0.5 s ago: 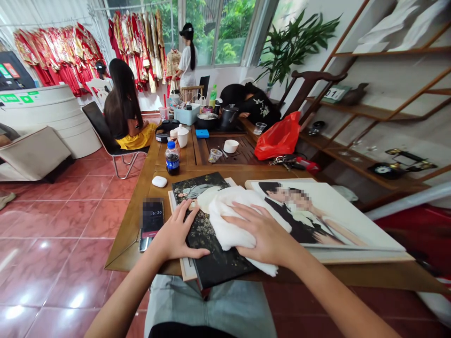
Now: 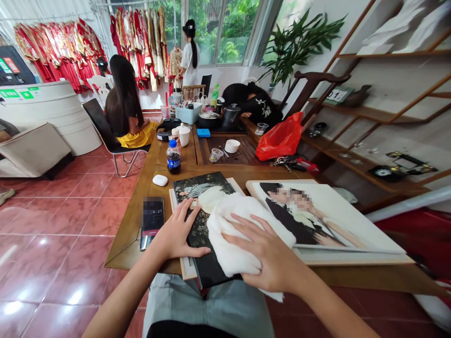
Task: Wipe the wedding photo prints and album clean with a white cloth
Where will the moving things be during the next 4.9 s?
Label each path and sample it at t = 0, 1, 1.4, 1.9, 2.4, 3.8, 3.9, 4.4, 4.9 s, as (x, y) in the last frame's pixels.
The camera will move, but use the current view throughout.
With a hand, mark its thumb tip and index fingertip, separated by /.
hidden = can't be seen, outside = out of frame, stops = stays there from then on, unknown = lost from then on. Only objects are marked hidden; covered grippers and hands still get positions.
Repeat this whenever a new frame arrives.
white cloth: (248, 237) (250, 253) (251, 256) (249, 257) (238, 259) (262, 255) (251, 255) (230, 263) (268, 255)
left hand: (210, 254)/(202, 205) (200, 230)/(201, 206) (201, 231)/(201, 207) (202, 232)/(202, 207) (202, 228)/(203, 206) (201, 227)/(203, 207) (201, 227)/(203, 206) (202, 230)/(208, 208) (200, 226)/(207, 207)
right hand: (245, 269)/(220, 237) (246, 299)/(219, 256) (245, 304)/(219, 258) (242, 305)/(216, 259) (234, 313)/(205, 264) (248, 283)/(228, 247) (241, 297)/(216, 255) (230, 321)/(197, 269) (253, 282)/(233, 246)

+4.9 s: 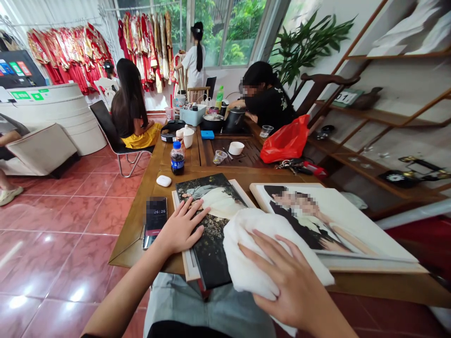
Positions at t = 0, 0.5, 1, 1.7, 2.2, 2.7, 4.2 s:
white cloth: (272, 258) (239, 261) (260, 255) (271, 250) (234, 257) (260, 248) (230, 197)
right hand: (257, 285)/(236, 248) (235, 313)/(206, 265) (245, 288)/(225, 250) (255, 270)/(239, 238) (225, 304)/(203, 259) (239, 268)/(225, 237) (213, 209)/(210, 189)

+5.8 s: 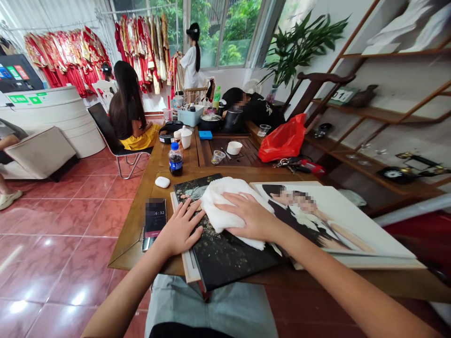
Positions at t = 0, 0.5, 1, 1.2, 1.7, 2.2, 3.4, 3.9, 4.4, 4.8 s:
white cloth: (234, 207) (252, 238) (243, 226) (238, 204) (228, 190) (252, 226) (248, 225) (231, 196) (250, 225) (249, 225)
right hand: (226, 229)/(214, 206) (251, 276)/(225, 242) (240, 258)/(219, 226) (226, 222)/(215, 200) (213, 200)/(209, 182) (243, 250)/(226, 221) (240, 247)/(223, 220) (216, 208)/(211, 189) (240, 247)/(225, 221) (239, 248)/(224, 221)

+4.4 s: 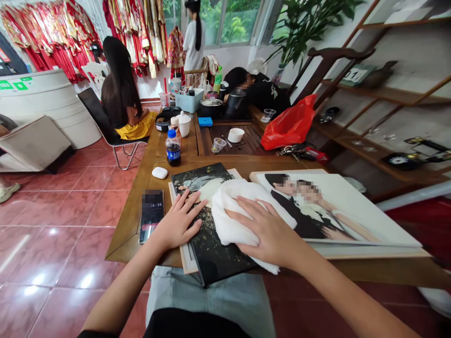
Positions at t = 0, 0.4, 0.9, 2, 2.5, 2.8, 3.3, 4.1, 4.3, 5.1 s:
white cloth: (250, 216) (249, 216) (238, 197) (266, 238) (242, 199) (227, 179) (226, 183) (245, 234) (238, 243) (273, 238)
right hand: (238, 238)/(223, 213) (238, 239)/(223, 213) (222, 212)/(215, 191) (253, 273)/(233, 238) (226, 214)/(217, 192) (207, 185)/(205, 168) (208, 193)/(204, 175) (238, 272)/(213, 239) (235, 290)/(205, 252) (255, 259)/(239, 230)

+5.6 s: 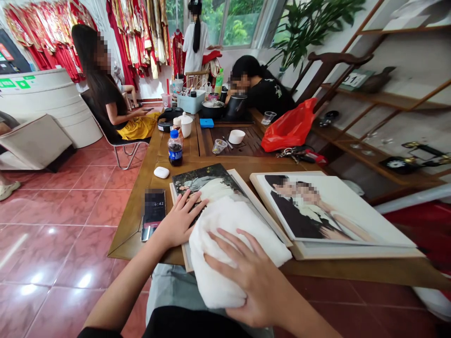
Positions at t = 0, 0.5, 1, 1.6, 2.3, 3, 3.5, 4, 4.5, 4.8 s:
white cloth: (235, 251) (273, 234) (236, 245) (247, 234) (248, 219) (244, 199) (242, 184) (228, 182) (214, 176) (202, 176)
right hand: (231, 301)/(202, 259) (250, 252)/(238, 225) (232, 290)/(205, 252) (237, 271)/(216, 237) (233, 241)/(219, 215) (228, 210)/(222, 190) (221, 189)/(220, 173) (212, 192)/(208, 174) (190, 181)/(193, 168) (186, 187)/(181, 173)

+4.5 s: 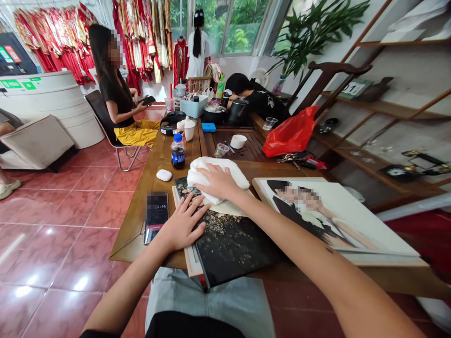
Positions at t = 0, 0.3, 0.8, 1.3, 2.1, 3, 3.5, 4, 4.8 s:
white cloth: (217, 179) (205, 179) (218, 179) (235, 194) (247, 221) (264, 246) (240, 259) (265, 245) (233, 192)
right hand: (193, 184)/(195, 171) (188, 190)/(184, 175) (195, 184)/(197, 170) (216, 203)/(212, 185) (236, 245)/(220, 218) (235, 264)/(228, 232) (229, 307)/(208, 263) (245, 270)/(231, 237) (216, 200)/(211, 182)

